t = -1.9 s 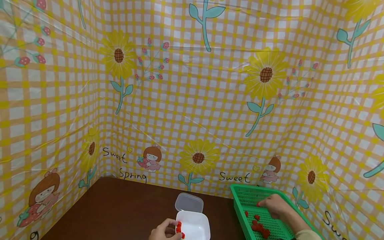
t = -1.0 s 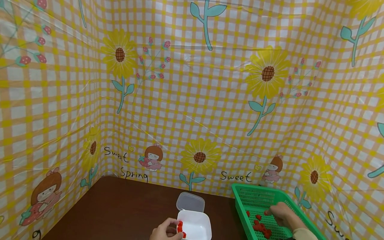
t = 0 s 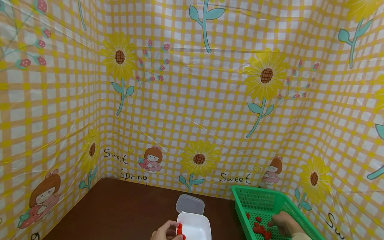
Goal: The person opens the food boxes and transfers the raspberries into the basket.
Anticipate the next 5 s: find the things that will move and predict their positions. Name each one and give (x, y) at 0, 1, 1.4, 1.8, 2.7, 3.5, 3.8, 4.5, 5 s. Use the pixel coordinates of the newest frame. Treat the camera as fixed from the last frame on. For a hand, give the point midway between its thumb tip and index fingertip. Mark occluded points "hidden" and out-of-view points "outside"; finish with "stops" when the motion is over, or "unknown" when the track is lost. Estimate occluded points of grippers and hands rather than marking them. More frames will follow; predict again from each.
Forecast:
right hand: (281, 223) (266, 204) (250, 198) (241, 195) (222, 202) (207, 209) (203, 216) (198, 227) (198, 235)

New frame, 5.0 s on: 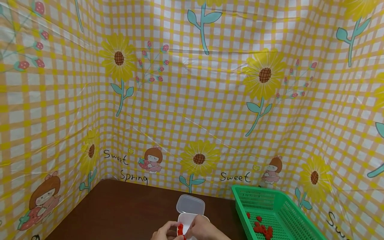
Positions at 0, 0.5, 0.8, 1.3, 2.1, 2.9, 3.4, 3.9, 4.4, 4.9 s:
red raspberry: (184, 237) hidden hidden hidden hidden (183, 233) (188, 226) (197, 217) (212, 209) (230, 206)
right hand: (199, 235) (199, 238) (197, 238) (198, 237) (196, 237) (197, 232) (200, 226) (208, 216) (223, 206) (239, 204)

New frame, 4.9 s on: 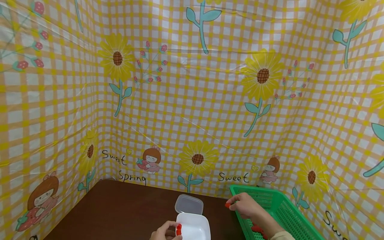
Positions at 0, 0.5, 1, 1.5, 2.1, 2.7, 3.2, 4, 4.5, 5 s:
red raspberry: (228, 205) (241, 206) (253, 209) (258, 216) (263, 218) (265, 220) hidden hidden (267, 219) (267, 219)
right hand: (238, 204) (251, 204) (263, 207) (270, 215) (274, 219) (273, 218) (262, 207) (236, 200) (222, 205) (210, 212)

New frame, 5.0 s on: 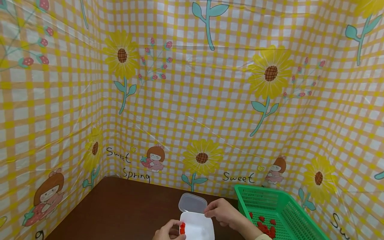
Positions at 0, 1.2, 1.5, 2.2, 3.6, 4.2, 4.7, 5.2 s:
red raspberry: (182, 231) (182, 231) (182, 231) (182, 231) (183, 233) (183, 232) (188, 223) (201, 213)
right hand: (214, 212) (199, 220) (197, 224) (197, 231) (197, 232) (197, 231) (200, 221) (212, 211)

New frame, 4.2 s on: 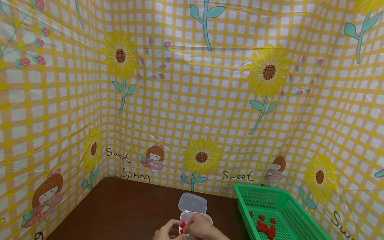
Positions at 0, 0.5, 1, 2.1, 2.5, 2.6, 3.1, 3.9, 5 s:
red raspberry: (182, 231) (187, 222) (201, 212) (235, 199) (247, 202) (249, 203) (255, 211) (258, 218) (255, 221)
right hand: (197, 230) (199, 220) (211, 210) (245, 196) (257, 199) (260, 201) (267, 210) (270, 212) (244, 200)

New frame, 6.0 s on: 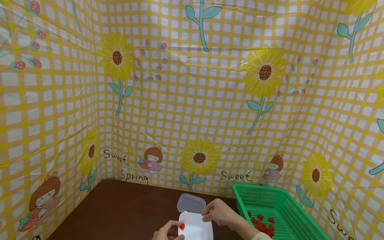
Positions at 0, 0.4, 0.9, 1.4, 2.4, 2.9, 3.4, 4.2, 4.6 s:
right hand: (212, 216) (205, 219) (199, 228) (196, 237) (196, 239) (195, 237) stops

